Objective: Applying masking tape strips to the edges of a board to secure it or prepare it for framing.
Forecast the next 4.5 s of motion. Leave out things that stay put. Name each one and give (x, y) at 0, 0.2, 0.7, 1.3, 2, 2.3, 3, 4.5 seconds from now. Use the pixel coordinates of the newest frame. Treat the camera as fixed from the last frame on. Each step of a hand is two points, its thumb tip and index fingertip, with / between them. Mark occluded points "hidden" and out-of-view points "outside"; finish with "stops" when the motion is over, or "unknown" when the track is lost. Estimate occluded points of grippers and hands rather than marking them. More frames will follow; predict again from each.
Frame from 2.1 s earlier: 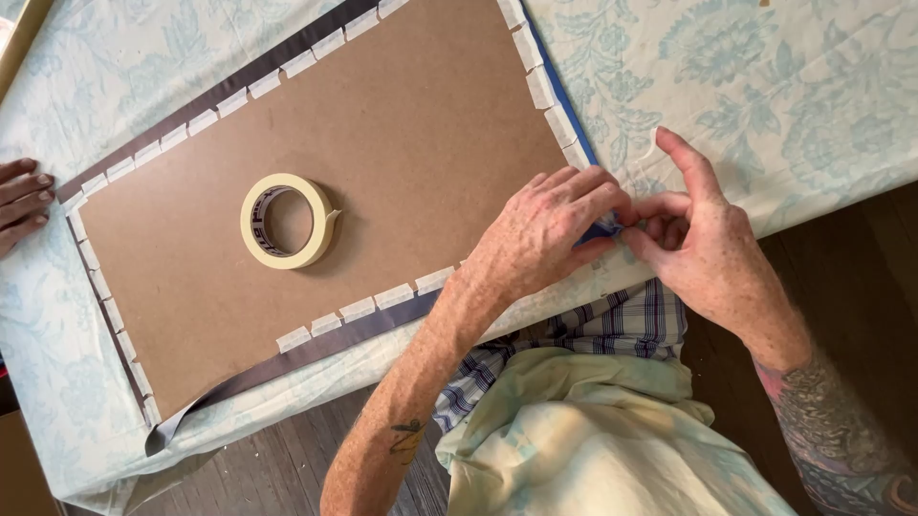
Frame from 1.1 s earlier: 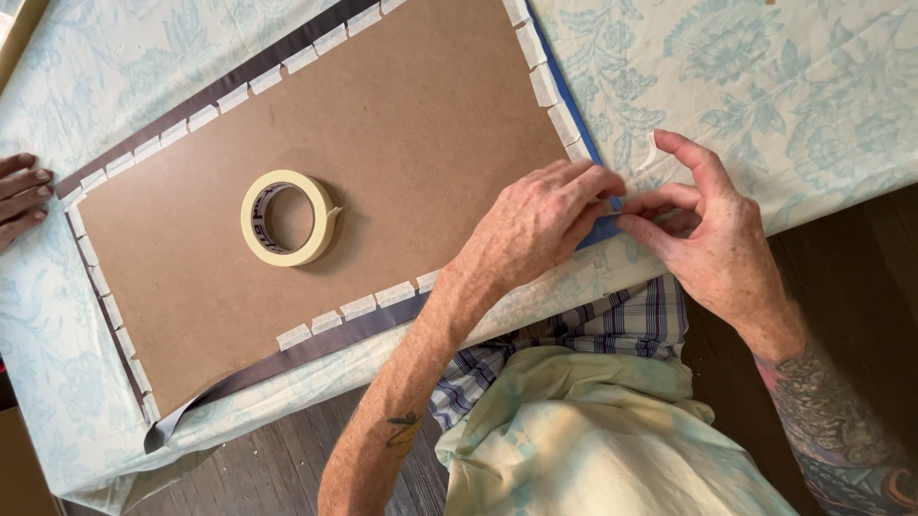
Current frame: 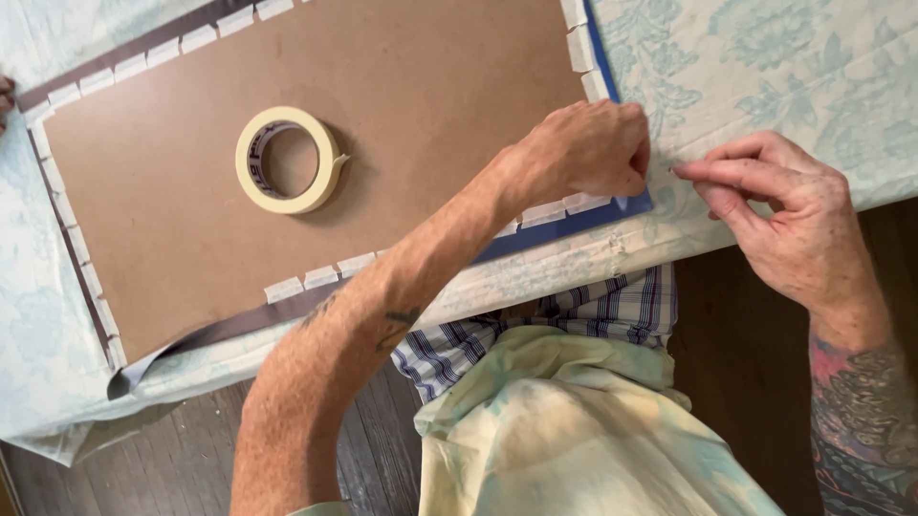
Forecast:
short strip of masking tape: (676, 169) (681, 189) (644, 212) (631, 200) (625, 197) (623, 198) (634, 192) (626, 191)
left hand: (622, 179)/(625, 191) (632, 187)/(628, 194) (629, 190)/(616, 189) (628, 188)/(621, 188) (622, 185)/(615, 191) (623, 186)/(612, 189) (611, 198)/(619, 203) (609, 187)/(622, 193)
right hand: (701, 182)/(680, 165) (684, 203)/(682, 176) (664, 216)/(655, 204) (647, 208)/(701, 187) (636, 201)/(684, 192) (637, 198)/(686, 191) (629, 197)/(670, 170) (641, 194)/(644, 187)

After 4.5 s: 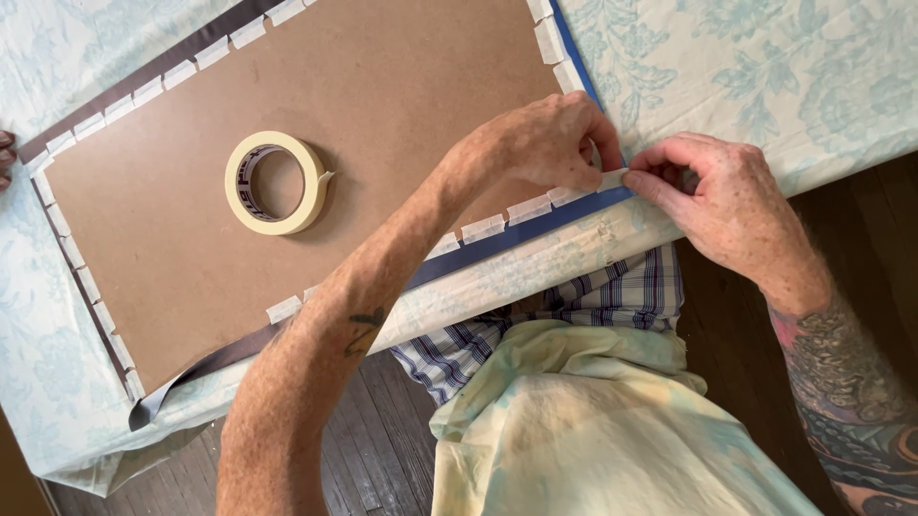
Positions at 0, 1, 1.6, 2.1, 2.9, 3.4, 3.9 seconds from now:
short strip of masking tape: (612, 179) (606, 170) (603, 167) (604, 161) (604, 158) (601, 156) (604, 167)
left hand: (595, 177)/(609, 181) (588, 166)/(591, 172) (594, 165)/(583, 172) (594, 162)/(584, 165) (586, 154)/(582, 153) (595, 154)/(586, 141) (600, 181)/(561, 109)
right hand: (626, 181)/(630, 173) (615, 173)/(620, 170) (611, 168)/(619, 166) (607, 163)/(616, 156) (607, 158)/(619, 150) (605, 159)/(619, 153) (612, 172)/(659, 167)

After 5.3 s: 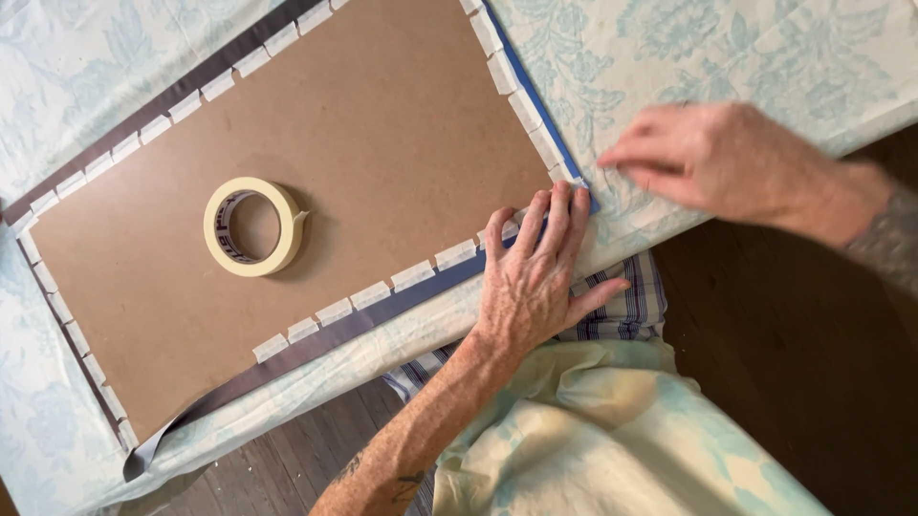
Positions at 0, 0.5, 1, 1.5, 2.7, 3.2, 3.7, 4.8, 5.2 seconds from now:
left hand: (630, 279)/(578, 191) (627, 285)/(575, 199) (600, 263)/(567, 205) (564, 249)/(532, 192) (613, 289)/(628, 268) (615, 271)/(568, 212) (619, 276)/(575, 213) (557, 322)/(544, 309) (148, 401)/(112, 407)
right hand: (629, 173)/(603, 162) (616, 197)/(584, 176) (621, 189)/(596, 170) (625, 179)/(590, 139) (762, 240)/(749, 205) (618, 214)/(582, 181) (578, 185)/(583, 176) (543, 214)/(546, 201) unknown

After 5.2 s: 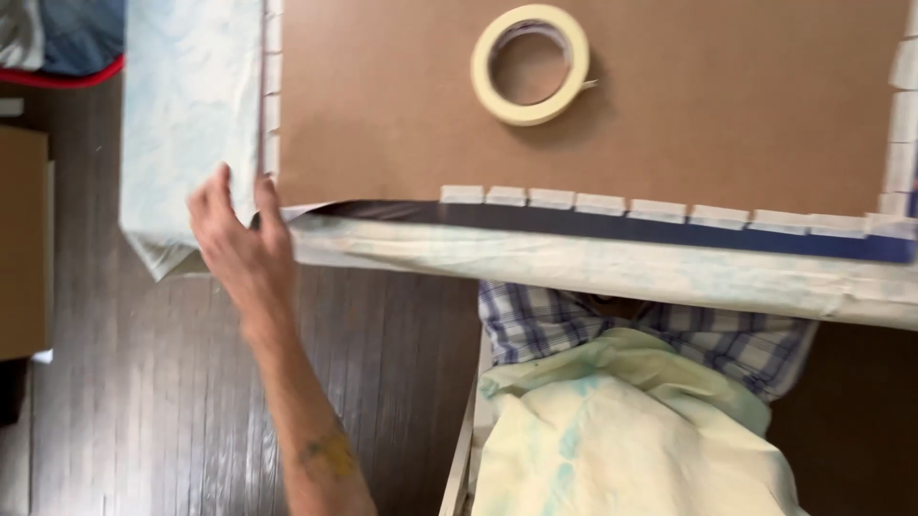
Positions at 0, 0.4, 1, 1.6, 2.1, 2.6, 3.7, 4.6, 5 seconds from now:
brown board with taped dark blue border: (577, 69) (556, 67) (532, 94) (630, 97) (695, 95) (606, 94) stops
left hand: (262, 181)/(227, 167) (251, 138)/(245, 158) (232, 136)/(232, 163) (314, 132)/(323, 183) (347, 168)/(349, 168) (356, 261)/(333, 245) (336, 246)/(330, 228) (350, 251)/(328, 238) (330, 254)/(331, 254)

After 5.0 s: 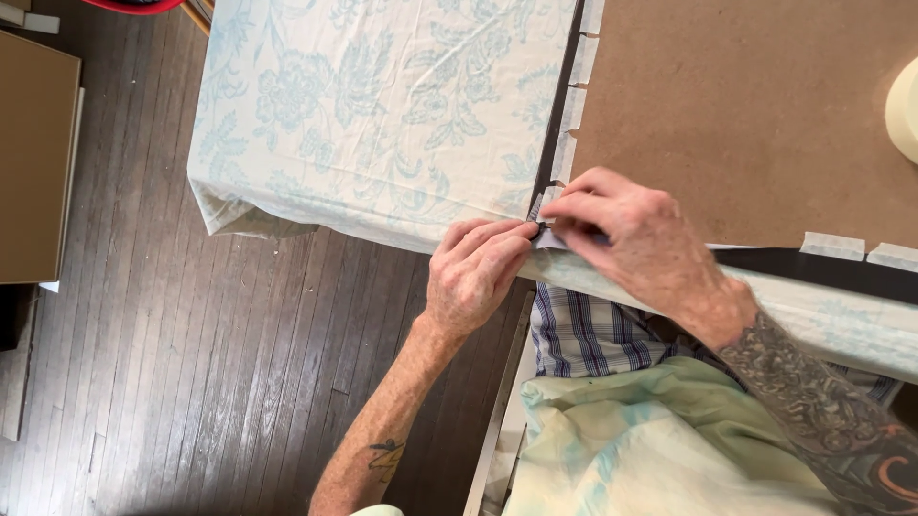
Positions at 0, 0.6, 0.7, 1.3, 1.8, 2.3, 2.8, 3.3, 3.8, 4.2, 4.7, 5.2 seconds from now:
roll of masking tape: (908, 112) (908, 112) (908, 112) (908, 112) (908, 112) (908, 112) (908, 112) (908, 112) (908, 112) (908, 112) outside outside
left hand: (526, 243)/(531, 244) (529, 237)/(533, 226) (528, 237)/(536, 227) (533, 243)/(531, 238) (530, 236)/(529, 226) (534, 236)/(537, 228) (533, 241)/(533, 239) (533, 245)/(539, 236) (543, 218)/(558, 210) (547, 209)/(560, 200) (817, 201)/(869, 170) outside
right hand: (560, 224)/(550, 216) (543, 231)/(541, 234) (543, 231)/(540, 234) (550, 257)/(549, 216) (547, 238)/(548, 229) (563, 230)/(559, 216) (580, 213)/(579, 174) (583, 215)/(580, 176) (636, 243)/(632, 193) outside outside outside

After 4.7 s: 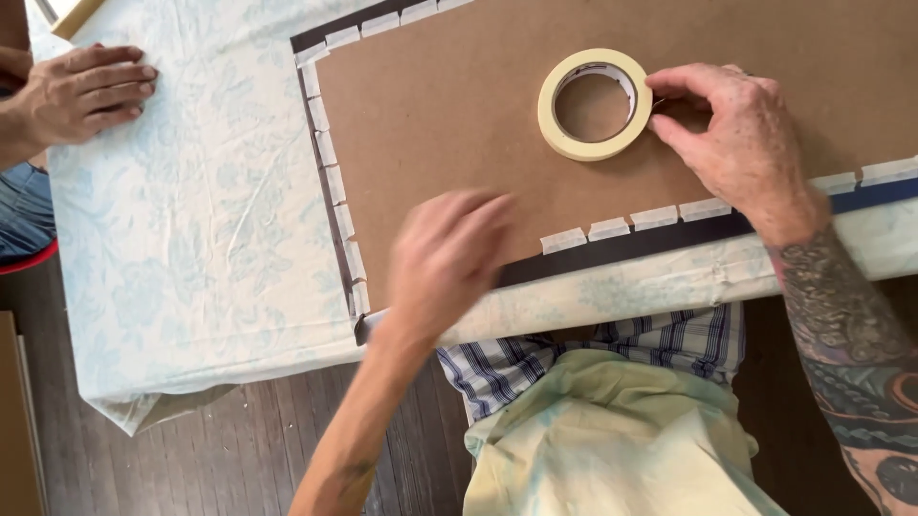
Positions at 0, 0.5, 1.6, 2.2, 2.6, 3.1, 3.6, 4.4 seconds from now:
roll of masking tape: (594, 105) (572, 119) (559, 98) (560, 117) stops
short strip of masking tape: hidden (670, 137) (622, 227) (530, 271) (514, 262) (517, 264) (514, 261) (512, 258)
left hand: (499, 227)/(506, 198) (631, 148)/(655, 120) (622, 122)/(635, 52) (519, 273)/(510, 275) (504, 259)/(497, 273) (513, 255)/(491, 262) (509, 251)/(493, 260) (507, 260)/(489, 251)
right hand: (649, 125)/(645, 83) (693, 145)/(700, 114) (605, 240)/(597, 216) (535, 264)/(519, 240) (518, 264)/(517, 259) (519, 261)/(531, 257) (519, 264)/(529, 259) (517, 267)/(526, 250)

